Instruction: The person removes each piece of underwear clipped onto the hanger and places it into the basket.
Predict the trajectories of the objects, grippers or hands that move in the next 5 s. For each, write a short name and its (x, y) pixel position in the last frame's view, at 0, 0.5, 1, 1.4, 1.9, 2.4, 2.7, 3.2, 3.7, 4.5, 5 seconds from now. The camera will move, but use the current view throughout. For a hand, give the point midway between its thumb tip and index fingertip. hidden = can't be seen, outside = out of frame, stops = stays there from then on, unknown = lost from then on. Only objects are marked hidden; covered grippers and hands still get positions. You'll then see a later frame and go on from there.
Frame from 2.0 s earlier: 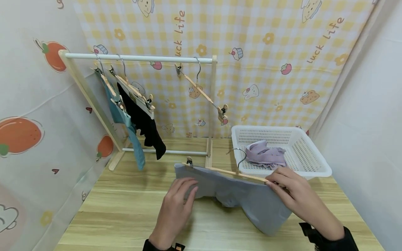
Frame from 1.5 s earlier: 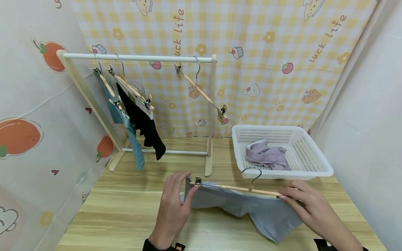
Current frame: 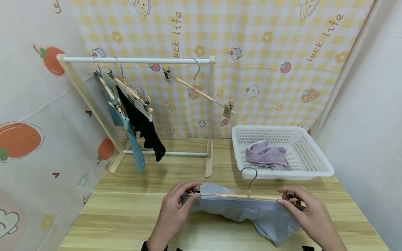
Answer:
light gray underwear: (246, 210) (244, 210) (242, 212) (243, 212) (242, 211) stops
wooden clip hanger: (247, 197) (244, 196) (242, 197) (242, 196) (234, 197) (221, 200) (219, 201) (217, 201) stops
left hand: (198, 190) (195, 192) (193, 191) (192, 185) (203, 187) (218, 197) (219, 201) (218, 202) stops
right hand: (278, 198) (274, 200) (272, 201) (274, 202) (265, 203) (253, 204) (250, 204) (246, 201) (251, 199) (255, 205) (254, 203)

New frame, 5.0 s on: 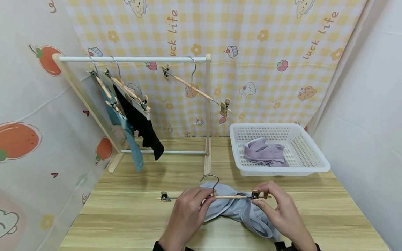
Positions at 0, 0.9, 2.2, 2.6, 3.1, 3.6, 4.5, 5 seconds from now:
light gray underwear: (237, 208) (236, 208) (227, 206) (224, 206) (220, 215) (246, 210) (280, 149) (278, 147)
left hand: (214, 198) (211, 197) (206, 194) stops
right hand: (252, 200) (248, 195) (225, 203) (230, 213) (236, 214) (253, 194) (288, 130) (280, 125)

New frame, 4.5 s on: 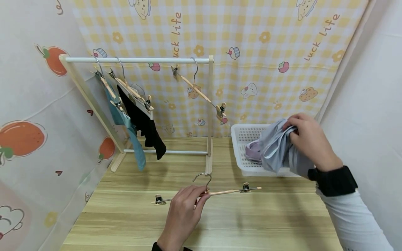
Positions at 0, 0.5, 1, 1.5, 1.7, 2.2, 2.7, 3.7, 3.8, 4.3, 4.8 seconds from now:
light gray underwear: (281, 148) (279, 146) (273, 157) stops
wooden clip hanger: (208, 194) (208, 194) (209, 195) (209, 195) (210, 195) (210, 195) (210, 195) (207, 183) (206, 179) (203, 139) (205, 120)
left hand: (208, 195) (208, 196) (208, 196) (209, 196) (209, 196) (210, 196) (209, 196) (204, 188) (203, 187) (200, 190) (197, 192)
right hand: (289, 131) (281, 126) (276, 128) (258, 133) (248, 144) (227, 187) (228, 196) (227, 183) (226, 179) (223, 145) (226, 124)

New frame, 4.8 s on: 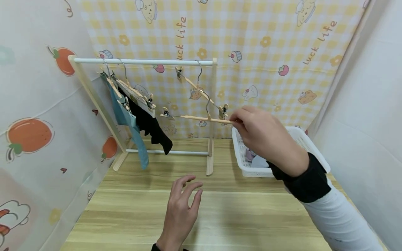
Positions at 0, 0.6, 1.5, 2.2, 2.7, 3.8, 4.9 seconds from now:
wooden clip hanger: (209, 119) (198, 93) (183, 90) (187, 88) stops
right hand: (229, 123) (216, 99) (194, 98) (194, 99) (210, 108) (171, 130) (139, 100)

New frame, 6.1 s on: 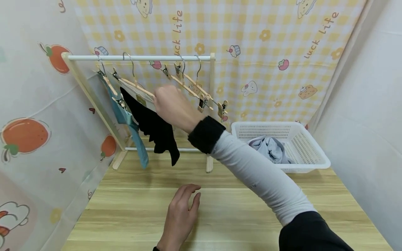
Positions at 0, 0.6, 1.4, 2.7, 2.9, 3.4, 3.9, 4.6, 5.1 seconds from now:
black underwear with beige waistband: (153, 124) (184, 156) (225, 180) (243, 200) (244, 200) (242, 201) (240, 201) (234, 212) (242, 217)
wooden clip hanger: (136, 87) (176, 127) (225, 160) (241, 186) (241, 186) (238, 187) stops
left hand: (198, 194) (199, 193) (192, 185) (191, 183) (190, 183) (188, 184) stops
right hand: (157, 101) (195, 142) (250, 172) (272, 191) (272, 190) stops

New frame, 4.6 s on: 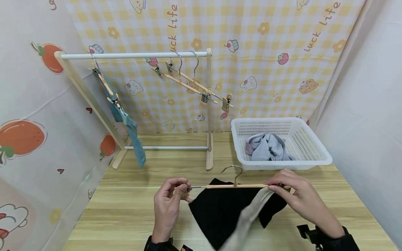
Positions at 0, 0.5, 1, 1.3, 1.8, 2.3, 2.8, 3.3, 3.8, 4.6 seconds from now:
black underwear with beige waistband: (232, 211) (241, 216) (242, 216) (241, 217) (238, 219) stops
wooden clip hanger: (235, 186) (236, 185) (234, 185) (228, 185) (217, 190) (214, 191) (212, 190) stops
left hand: (184, 184) (185, 182) (188, 177) (201, 181) (215, 188) (216, 191) (213, 190) (211, 190) stops
right hand: (267, 189) (268, 188) (266, 189) (261, 190) (249, 192) (245, 192) (249, 185) (254, 186) stops

